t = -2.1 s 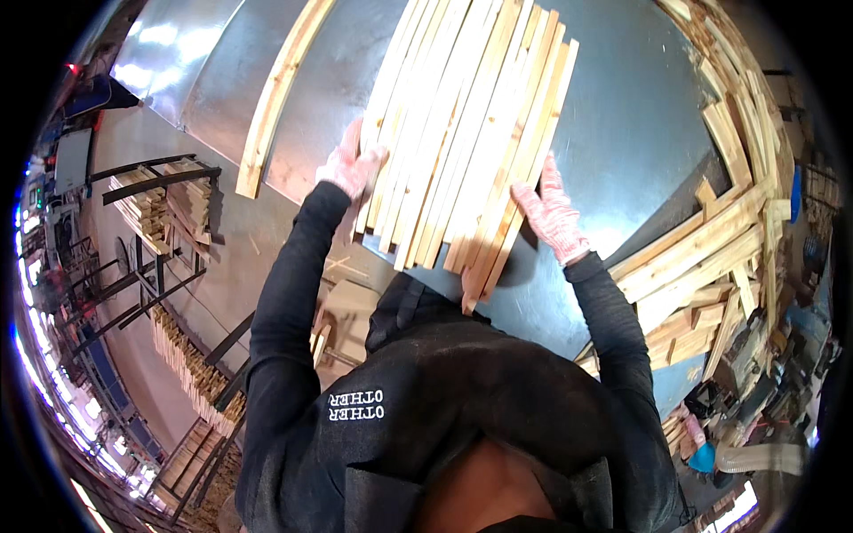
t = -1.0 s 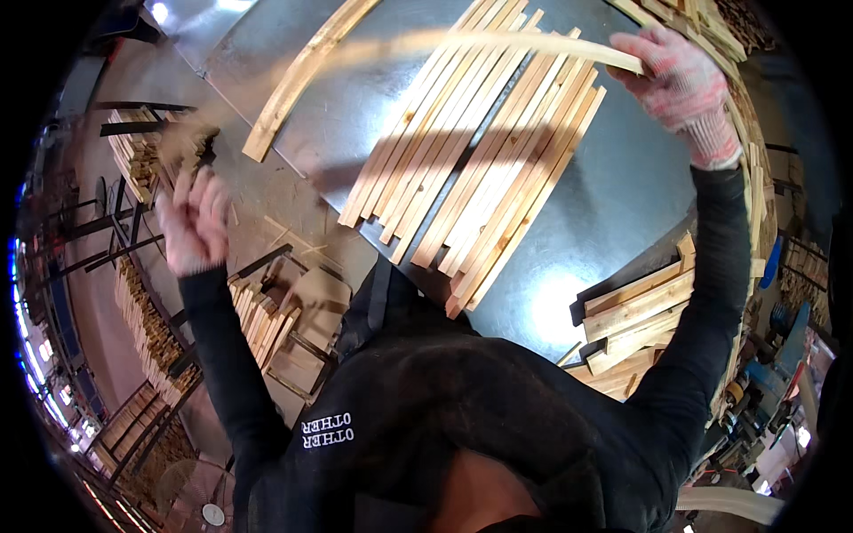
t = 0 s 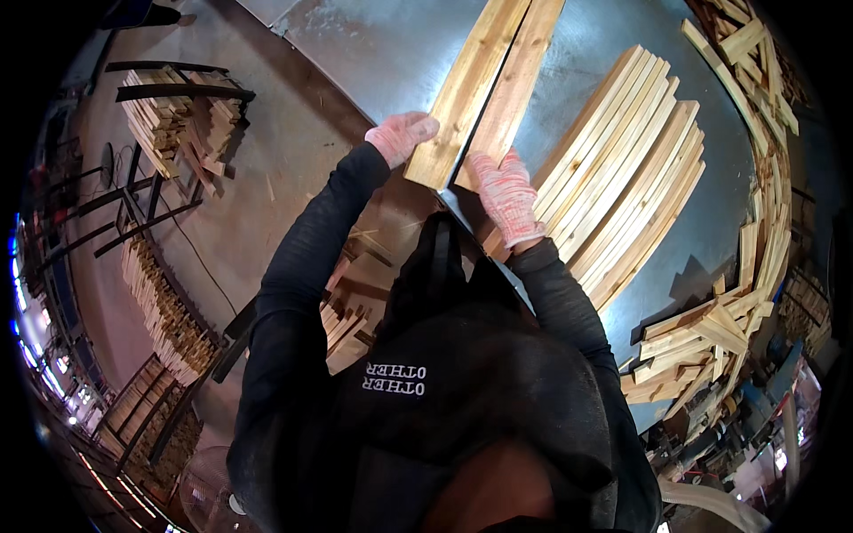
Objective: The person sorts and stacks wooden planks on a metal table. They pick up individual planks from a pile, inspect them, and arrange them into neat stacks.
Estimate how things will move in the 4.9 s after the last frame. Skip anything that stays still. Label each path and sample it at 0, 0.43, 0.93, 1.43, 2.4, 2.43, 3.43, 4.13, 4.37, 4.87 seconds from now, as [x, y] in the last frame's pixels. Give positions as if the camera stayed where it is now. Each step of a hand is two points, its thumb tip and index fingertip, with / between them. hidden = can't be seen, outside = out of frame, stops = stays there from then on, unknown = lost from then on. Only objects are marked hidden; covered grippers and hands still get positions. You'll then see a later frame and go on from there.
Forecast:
large bundle of pale planks: [606, 180] [606, 180] [592, 176] [566, 130] [603, 159] stops
knotty yellow plank: [469, 83] [470, 34] [459, 20] stops
pinkish pine plank: [517, 83] [483, 45] [465, 36] stops
wide knotty pine planks: hidden hidden hidden [730, 331] [671, 282] [666, 280] [655, 273] [672, 276] [664, 269] [673, 279]
pale pine plank: hidden hidden hidden hidden hidden hidden [746, 341] [674, 280] [667, 274] [667, 292]
pale pine plank: hidden hidden hidden hidden hidden hidden hidden [726, 325] [697, 305] [667, 300]
left hand: [433, 122]/[435, 123] [418, 119]/[400, 97] [513, 139]/[521, 121] [539, 94]/[519, 50] [641, 263]/[621, 255] [642, 266]/[622, 259] [635, 283]/[620, 261] [658, 284]/[647, 265] [653, 272]/[636, 259] [652, 301]/[640, 251]
right hand: [471, 153]/[497, 150] [564, 206]/[584, 178] [610, 237]/[614, 236] [680, 288]/[702, 319] [639, 296]/[662, 282] [630, 299]/[652, 281] [733, 308]/[737, 330] [694, 308]/[714, 317] [649, 322]/[667, 311] [707, 298]/[721, 318]

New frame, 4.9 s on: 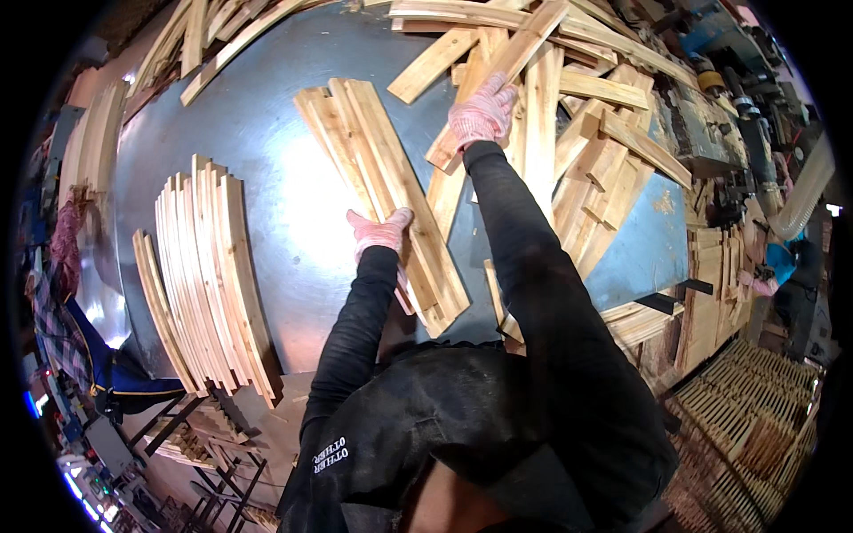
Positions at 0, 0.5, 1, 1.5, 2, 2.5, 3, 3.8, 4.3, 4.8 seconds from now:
wide knotty pine planks: [363, 193] [351, 191] [331, 198] [309, 249] [316, 245] [296, 212] [294, 272] [237, 260] stops
pale pine plank: [385, 200] [370, 194] [345, 195] [328, 239] [321, 248] [316, 256] [311, 265] [250, 258] stops
pale pine plank: [404, 197] [383, 190] [355, 193] [339, 235] [332, 244] [326, 250] [320, 257] [261, 256] stops
tan pine plank: [496, 83] [407, 159] [364, 189] [348, 230] [340, 238] [334, 244] [327, 251] [269, 251] stops
broad pale plank: hidden hidden hidden hidden [368, 232] [346, 234] [333, 242] [276, 241] stops
straight yellow plank: hidden hidden hidden hidden hidden hidden hidden [339, 107] [330, 152] [320, 128]
long tan plank: hidden hidden hidden hidden hidden hidden hidden [461, 41] [397, 58] [333, 195]
left hand: [410, 214]/[350, 214] [408, 209]/[339, 203] [386, 257]/[329, 215] [359, 279]/[302, 246] [364, 280]/[320, 252] [342, 283]/[309, 250] [338, 322]/[331, 312] [318, 266]/[301, 247] [322, 249]/[366, 246] [337, 275]/[385, 265]
right hand: [462, 106]/[509, 80] [430, 215]/[444, 185] [476, 149]/[524, 114] [554, 187]/[581, 152] [371, 220]/[381, 217] [373, 224]/[367, 230] [349, 308]/[352, 262] [354, 157]/[368, 131] [406, 64]/[388, 45] [340, 149]/[318, 146]

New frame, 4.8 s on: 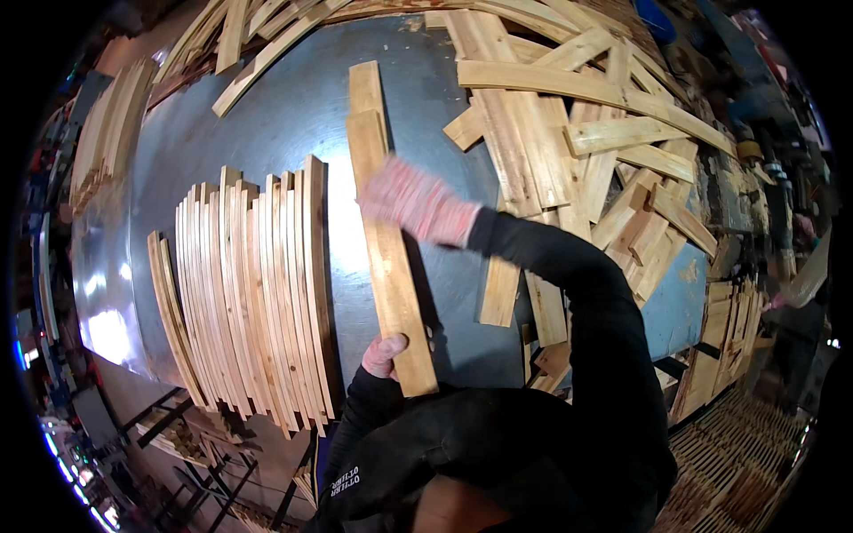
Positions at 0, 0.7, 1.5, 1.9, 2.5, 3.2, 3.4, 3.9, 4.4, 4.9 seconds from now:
straight yellow plank: [376, 167] [408, 231] hidden hidden hidden hidden hidden hidden hidden hidden
long tan plank: [389, 253] [425, 241] hidden hidden hidden hidden hidden hidden hidden hidden
smooth yellow plank: hidden [476, 189] [373, 262] [389, 226] [407, 217] stops
reddish tan plank: hidden hidden [424, 250] [472, 250] [386, 351] [246, 315] stops
plank with dark blemish: hidden hidden [430, 222] [481, 231] [373, 317] [350, 250] [314, 266] [233, 263] [178, 309] [173, 294]
slender pale plank: hidden hidden hidden hidden hidden hidden hidden [457, 68] [464, 140] [451, 156]
left hand: [382, 334]/[427, 322] [446, 312]/[433, 295] [466, 342]/[431, 313] [414, 335]/[384, 314] [323, 349]/[322, 340] [404, 304]/[408, 281] [363, 309]/[374, 285] [279, 331]/[276, 324] [215, 370]/[212, 378] [208, 355]/[205, 364]
right hand: [397, 196]/[373, 190] [478, 219]/[482, 210] [443, 275]/[422, 276] [484, 279]/[473, 266] [453, 341]/[434, 323] [382, 227]/[401, 194] [441, 136]/[474, 97] [508, 122]/[530, 96] [495, 216]/[522, 190] [486, 251]/[510, 225]

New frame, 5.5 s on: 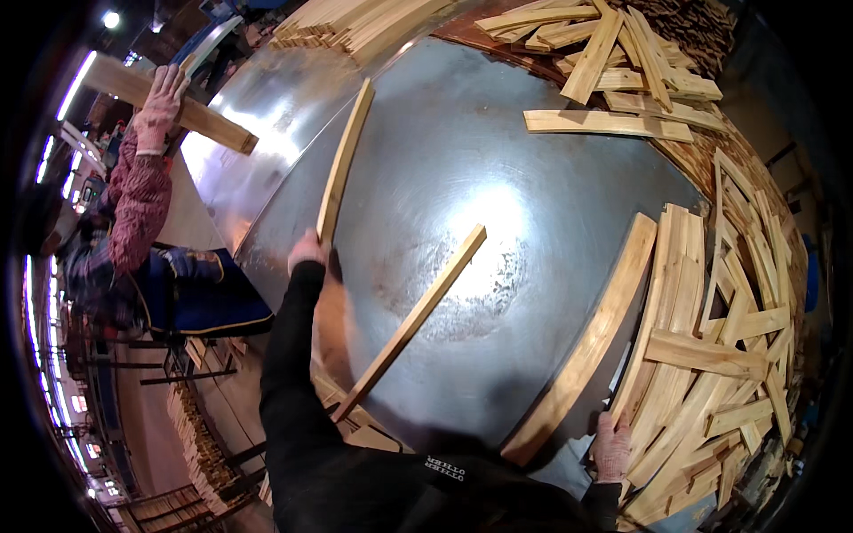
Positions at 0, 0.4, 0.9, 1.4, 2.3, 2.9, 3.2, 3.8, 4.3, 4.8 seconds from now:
smooth yellow plank: [596, 340] [596, 340] [532, 309] [528, 318] [556, 351] [590, 331] [572, 327] [496, 325] [479, 313] [464, 299]
plank with dark blemish: [341, 163] [426, 58] [426, 58] [426, 58] [426, 58] hidden hidden hidden hidden hidden
slender pale plank: [644, 320] [597, 275] [588, 304] [547, 344] [570, 375] [599, 346] [579, 341] [502, 340] [479, 330] [465, 316]
golden brown plank: [706, 356] [706, 356] [706, 356] [664, 283] [566, 397] [594, 350] [576, 345] [498, 355] [474, 351] [465, 340]
red-streaked plank: hidden hidden hidden hidden [620, 257] [624, 372] [626, 407] [628, 385] [637, 392] [646, 344]
left hand: [324, 237]/[312, 233] [477, 160]/[466, 136] [529, 378]/[515, 337] [533, 386]/[530, 377] [558, 436]/[557, 414] [568, 404]/[554, 369] [556, 397]/[534, 364] [494, 385]/[487, 367] [459, 399]/[441, 369] [435, 415]/[405, 381]
right hand: [604, 415]/[618, 407] [577, 396]/[594, 374] [545, 407]/[565, 384] [645, 293]/[635, 298] [592, 259]/[640, 244] [697, 233]/[708, 210] [753, 282]/[765, 262] [517, 436]/[555, 411] [579, 435]/[595, 417] [628, 282]/[676, 282]

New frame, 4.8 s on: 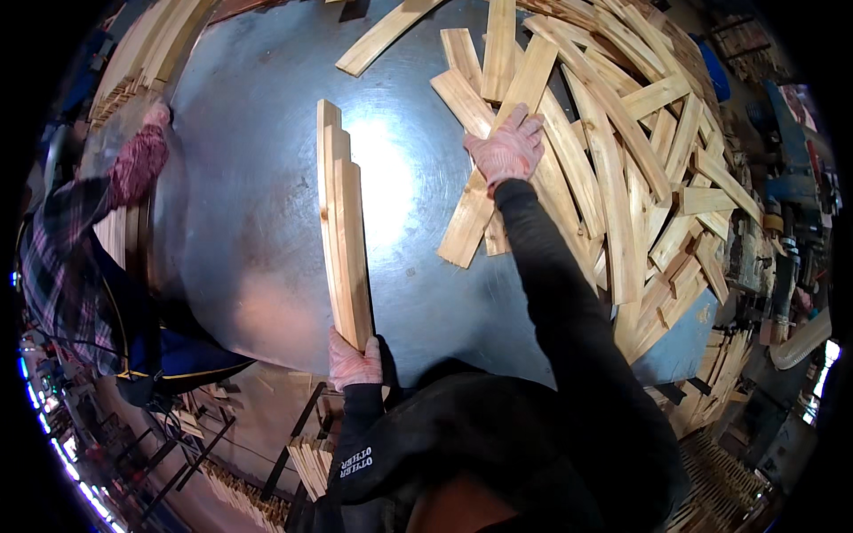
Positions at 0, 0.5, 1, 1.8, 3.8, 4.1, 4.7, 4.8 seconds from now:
smooth yellow plank: [331, 227] [337, 227] [355, 267] [352, 266] [349, 252] [344, 248] [347, 288] [347, 288]
slender pale plank: [341, 240] [347, 240] [371, 278] [371, 271] hidden hidden hidden hidden
golden brown plank: [355, 260] [359, 253] [391, 281] [387, 268] hidden hidden hidden hidden
red-streaked plank: [522, 173] [508, 130] [467, 240] [458, 254] [377, 249] [372, 252] [381, 288] [381, 288]
yellow plank with knot: [500, 149] [509, 163] [492, 239] [471, 241] [396, 250] [388, 257] [396, 286] [396, 286]
pinkish tan plank: hidden hidden hidden hidden [484, 166] [405, 268] [417, 293] [417, 293]
broad cream plank: hidden hidden hidden hidden [553, 170] [553, 170] [515, 192] [503, 211]
light yellow plank: hidden hidden hidden hidden [699, 211] [699, 211] [604, 251] [577, 293]
left hand: [373, 340]/[329, 326] [376, 335]/[330, 321] [484, 309]/[478, 290] [403, 337]/[352, 306] [410, 337]/[354, 310] [417, 335]/[356, 310] [455, 335]/[402, 308] [502, 315]/[473, 279]
right hand: [478, 125]/[532, 103] [516, 220]/[553, 167] [486, 237]/[451, 240] [450, 282]/[457, 261] [499, 199]/[505, 188] [453, 308]/[457, 284] [539, 230]/[542, 218] [516, 275]/[513, 253]

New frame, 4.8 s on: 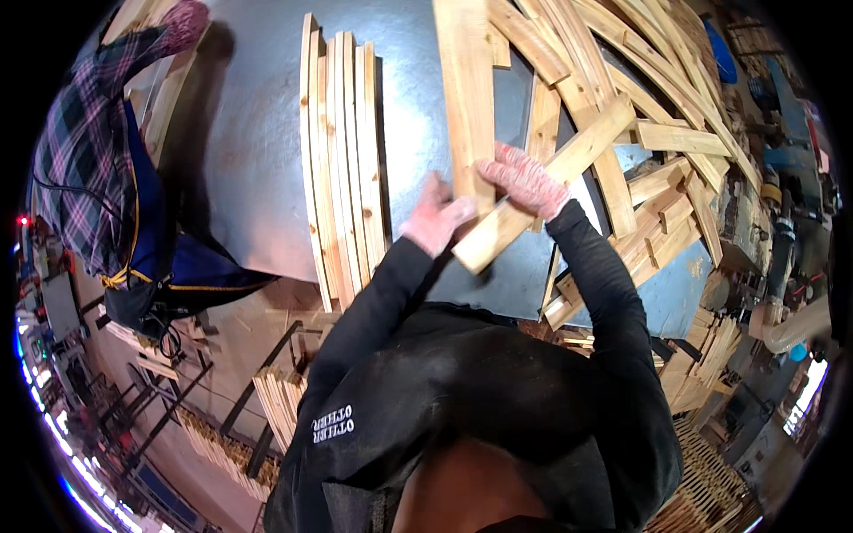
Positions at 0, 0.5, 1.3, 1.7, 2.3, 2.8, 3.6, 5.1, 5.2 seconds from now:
broad cream plank: [468, 93] [431, 153] [431, 150] [398, 139] [377, 176] [377, 176] [377, 176] hidden hidden
light yellow plank: [549, 180] [547, 170] [445, 152] [412, 142] [410, 161] [410, 161] [396, 134] hidden hidden
knotty cream plank: hidden [596, 138] [552, 94] [537, 113] [475, 161] [448, 184] [461, 156] [385, 147] [385, 147]
knotty tan plank: [541, 133] [541, 133] [541, 133] [564, 152] [528, 216] [507, 207] [474, 150] [400, 139] [400, 139]
orange plank with end knot: hidden hidden hidden hidden [533, 85] [533, 85] [533, 85] [464, 172] [462, 173]
left hand: [468, 205]/[441, 174] [442, 221]/[421, 212] [442, 232]/[405, 198] [413, 232]/[385, 198] [501, 209]/[463, 184] [477, 195]/[428, 178] [417, 208]/[399, 174] [474, 188]/[467, 180] [475, 187]/[466, 178]
right hand: [484, 164]/[485, 151] [514, 173]/[573, 163] [537, 153]/[579, 135] [512, 174]/[560, 139] [523, 231]/[505, 220] [510, 247]/[510, 238] [450, 167]/[474, 151] [582, 169]/[605, 141] [603, 170]/[625, 140]

